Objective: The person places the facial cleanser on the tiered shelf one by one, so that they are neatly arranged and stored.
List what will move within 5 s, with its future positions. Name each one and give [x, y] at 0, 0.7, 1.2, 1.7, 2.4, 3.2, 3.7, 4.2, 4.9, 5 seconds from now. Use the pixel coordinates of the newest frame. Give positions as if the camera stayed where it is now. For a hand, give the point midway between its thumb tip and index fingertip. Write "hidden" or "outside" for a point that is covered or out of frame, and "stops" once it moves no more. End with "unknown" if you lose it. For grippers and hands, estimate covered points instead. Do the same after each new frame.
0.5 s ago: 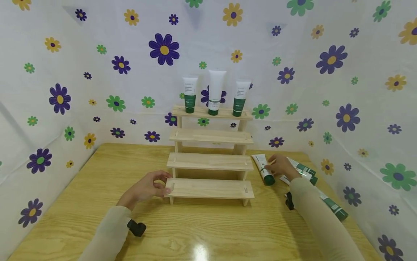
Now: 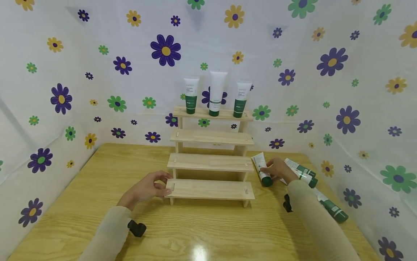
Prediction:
white cleanser tube with green cap: [262, 170] [261, 169] [262, 169] [265, 162] [270, 144] [267, 126] [258, 120] [245, 119] [223, 118] [221, 118]
right hand: [264, 167] [263, 168] [263, 168] [266, 161] [272, 145] [269, 127] [260, 122] [247, 121] [226, 120] [223, 120]

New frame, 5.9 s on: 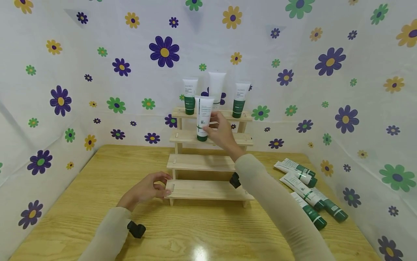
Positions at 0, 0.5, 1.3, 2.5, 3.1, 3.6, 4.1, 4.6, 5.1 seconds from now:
right hand: [206, 121] [203, 120] [202, 120] [202, 120] [202, 120] [203, 120] [211, 123] [239, 123] [266, 133]

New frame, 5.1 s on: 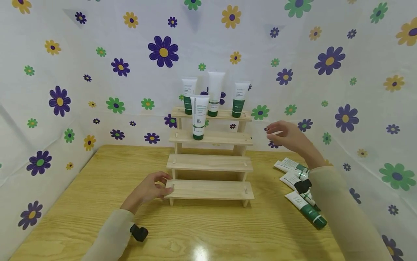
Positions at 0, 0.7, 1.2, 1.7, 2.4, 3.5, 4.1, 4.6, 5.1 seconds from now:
white cleanser tube with green cap: [293, 183] [293, 183] [293, 183] [300, 189] [299, 189] [294, 177] [283, 163] [276, 153] [269, 145]
right hand: [266, 132] [300, 166] [306, 180] [305, 186] [302, 188] [296, 175] [285, 163] [276, 154] [271, 146]

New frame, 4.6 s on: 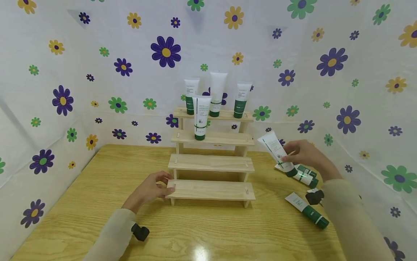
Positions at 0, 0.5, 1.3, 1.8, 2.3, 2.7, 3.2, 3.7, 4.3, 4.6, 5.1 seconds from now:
white cleanser tube with green cap: [278, 154] [272, 145] [262, 135] [253, 130] [245, 125] [240, 121] [233, 119] [228, 119] stops
right hand: [278, 155] [272, 147] [264, 137] [256, 131] [248, 127] [243, 124] [235, 121] [231, 121] stops

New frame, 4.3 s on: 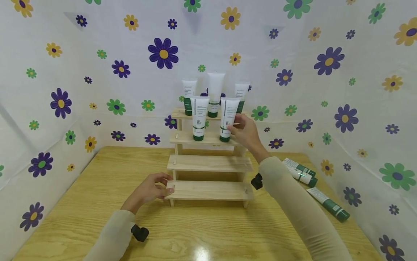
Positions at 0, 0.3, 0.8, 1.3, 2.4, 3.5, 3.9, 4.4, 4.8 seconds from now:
white cleanser tube with green cap: [299, 175] [299, 175] [299, 175] [299, 175] [299, 175] [295, 173] [295, 173] [291, 173] [290, 173]
right hand: [230, 122] [230, 122] [230, 122] [232, 122] [281, 139] [301, 166] [299, 168] [293, 171] [291, 173]

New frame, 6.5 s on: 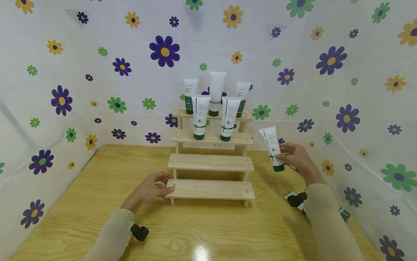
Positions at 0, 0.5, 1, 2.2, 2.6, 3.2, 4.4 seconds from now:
white cleanser tube with green cap: [273, 149] [270, 144] [263, 141] [241, 140] [233, 141] [223, 142] [216, 143]
right hand: [275, 149] [271, 145] [264, 142] [243, 142] [235, 143] [225, 143] [218, 145]

